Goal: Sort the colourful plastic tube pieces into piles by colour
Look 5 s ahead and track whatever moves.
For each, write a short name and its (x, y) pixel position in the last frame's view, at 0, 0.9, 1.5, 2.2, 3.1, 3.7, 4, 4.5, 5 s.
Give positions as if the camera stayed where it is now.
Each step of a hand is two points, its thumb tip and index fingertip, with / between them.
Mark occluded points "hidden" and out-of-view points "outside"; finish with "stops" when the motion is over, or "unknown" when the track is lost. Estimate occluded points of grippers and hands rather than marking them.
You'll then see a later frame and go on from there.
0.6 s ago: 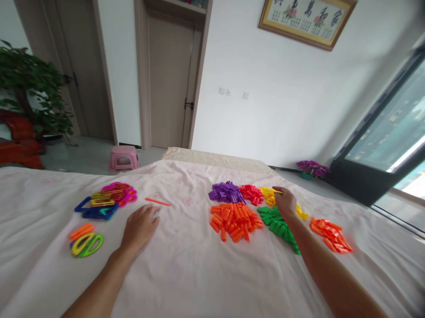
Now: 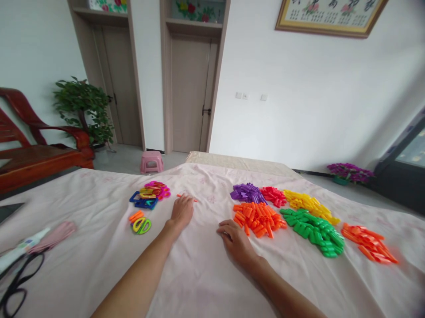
small bunch of orange tube pieces: (136, 216) (136, 216) (194, 230) (315, 214) (363, 246) hidden hidden hidden hidden
pink scalloped plastic dish: (159, 188) (159, 188) (159, 188) (159, 188) (159, 188) (159, 188) (167, 191) (185, 198) (188, 195)
yellow square magnetic tile: hidden hidden hidden hidden hidden hidden hidden (182, 220) (174, 224)
left hand: (191, 205)/(196, 200) (138, 200)/(135, 203) (197, 224)/(194, 226) (211, 233)/(212, 231) (213, 233)/(215, 233) (156, 184)/(151, 180) unknown
right hand: (223, 234)/(216, 234) (223, 233)/(216, 235) (224, 233)/(220, 224) (314, 214)/(312, 211) (368, 252)/(377, 247) (238, 237)/(226, 233) (223, 242)/(212, 239) (223, 244)/(212, 240) (218, 238)/(211, 228)

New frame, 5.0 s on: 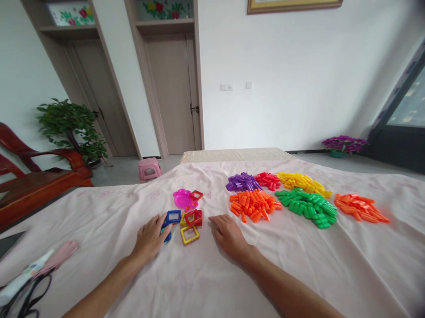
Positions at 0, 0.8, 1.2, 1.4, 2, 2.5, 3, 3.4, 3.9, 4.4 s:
blue square magnetic tile: hidden hidden hidden (158, 212) (161, 215) (152, 196) (200, 214) (209, 202) stops
blue square magnetic tile: (173, 216) (178, 203) (169, 200) (169, 200) (169, 200) (169, 200) (169, 200) (170, 200) (170, 200) (176, 194)
stack of red square magnetic tiles: (195, 217) (190, 215) (182, 212) stops
left hand: (167, 226)/(166, 216) (183, 223)/(190, 208) (157, 212)/(163, 205) (155, 204)/(153, 208) (166, 213)/(163, 214) (155, 193)/(156, 196) (203, 208)/(202, 196) (175, 197)/(175, 193) (170, 200)/(167, 201) (174, 189)/(171, 190)
right hand: (215, 230)/(208, 222) (212, 236)/(204, 233) (211, 235)/(203, 235) (210, 234)/(203, 234) (210, 233)/(202, 233) (210, 233)/(202, 233) (202, 225)/(197, 201) (209, 209)/(207, 195) (209, 211)/(206, 201) (208, 209)/(206, 196)

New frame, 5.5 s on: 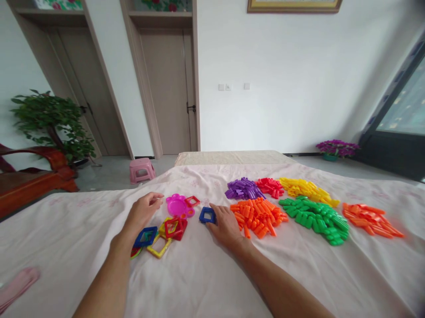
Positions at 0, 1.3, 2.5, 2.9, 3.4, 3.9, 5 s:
blue square magnetic tile: (146, 237) (146, 231) (168, 216) (210, 212) (211, 213) (210, 212) (206, 213)
left hand: (163, 201)/(163, 198) (141, 242)/(152, 227) (166, 228)/(172, 210) (204, 222)/(210, 210) (206, 224)/(212, 212) (206, 223)/(212, 209) (149, 235)/(152, 222)

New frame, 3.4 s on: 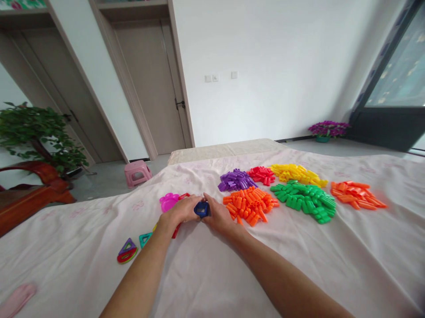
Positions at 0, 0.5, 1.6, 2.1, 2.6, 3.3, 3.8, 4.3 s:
red square magnetic tile: hidden hidden hidden hidden hidden (164, 225) (170, 246) (171, 240)
stack of red square magnetic tiles: (170, 226) (170, 226) (170, 226) (169, 226) (159, 220) (164, 221) (169, 222) (174, 224)
yellow square magnetic tile: (150, 247) (150, 247) (150, 247) (150, 247) (152, 243) (167, 208) (171, 218) (159, 238)
yellow square magnetic tile: (161, 228) (161, 228) (161, 228) hidden hidden (161, 224) (171, 223) hidden
teal triangle magnetic tile: (145, 239) (145, 239) (145, 239) (143, 244) (141, 248) (175, 233) (187, 238) (190, 231)
left hand: (199, 219)/(205, 206) (199, 218)/(205, 204) (142, 236)/(146, 223) (166, 239)/(174, 214) (163, 224)/(159, 212) (165, 209)/(171, 213) (171, 207)/(181, 215) (171, 217)/(170, 209)
right hand: (203, 216)/(204, 195) (203, 217)/(202, 196) (204, 211)/(201, 195) (203, 213)/(196, 200) (204, 212)/(197, 200) (184, 233)/(180, 216) (180, 246)/(176, 233) (185, 239)/(180, 231)

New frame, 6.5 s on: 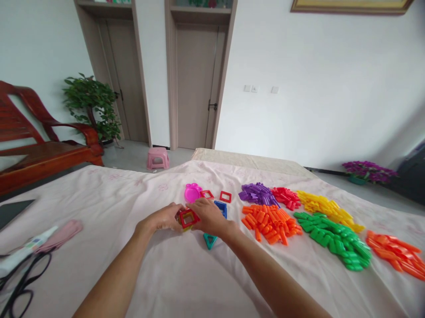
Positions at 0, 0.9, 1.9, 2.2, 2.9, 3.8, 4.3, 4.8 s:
red square magnetic tile: (207, 194) (207, 194) (207, 194) (206, 195) (223, 191) (225, 192) (227, 195) (227, 195)
red square magnetic tile: (189, 218) (198, 198) (222, 193) (223, 194) (226, 196) stops
stack of red square magnetic tiles: (181, 216) (199, 218) (199, 217) (197, 219) (197, 219) (197, 219) (200, 216) (197, 225)
right hand: (191, 228)/(185, 208) (198, 206)/(200, 192) (220, 197)/(218, 189) (213, 197)/(209, 185) (224, 195)/(225, 189) (221, 199)/(222, 185) (200, 229)/(194, 205) (210, 230)/(201, 209)

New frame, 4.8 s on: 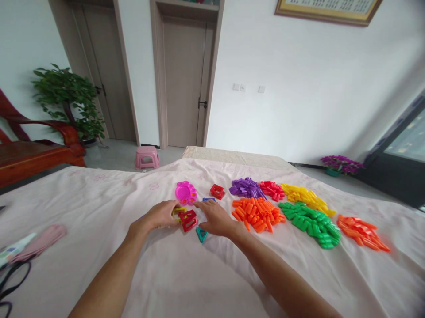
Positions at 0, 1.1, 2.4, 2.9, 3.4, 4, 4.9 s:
stack of red square magnetic tiles: (189, 221) (191, 234) (199, 216) (206, 210) (198, 214) (199, 216) (206, 218)
yellow square magnetic tile: (178, 212) hidden (171, 231) stops
yellow square magnetic tile: (182, 213) (189, 228) (207, 208) (214, 203) (206, 209) hidden hidden
left hand: (180, 224)/(182, 211) (176, 224)/(184, 220) (196, 208)/(194, 207) (209, 213)/(208, 204) (202, 206)/(199, 204) (209, 213)/(202, 210) (207, 206)/(213, 210)
right hand: (202, 224)/(193, 204) (201, 234)/(194, 224) (209, 212)/(209, 220) (213, 207)/(210, 213) (209, 215)/(207, 221) (207, 224)/(203, 216) (203, 227)/(205, 203)

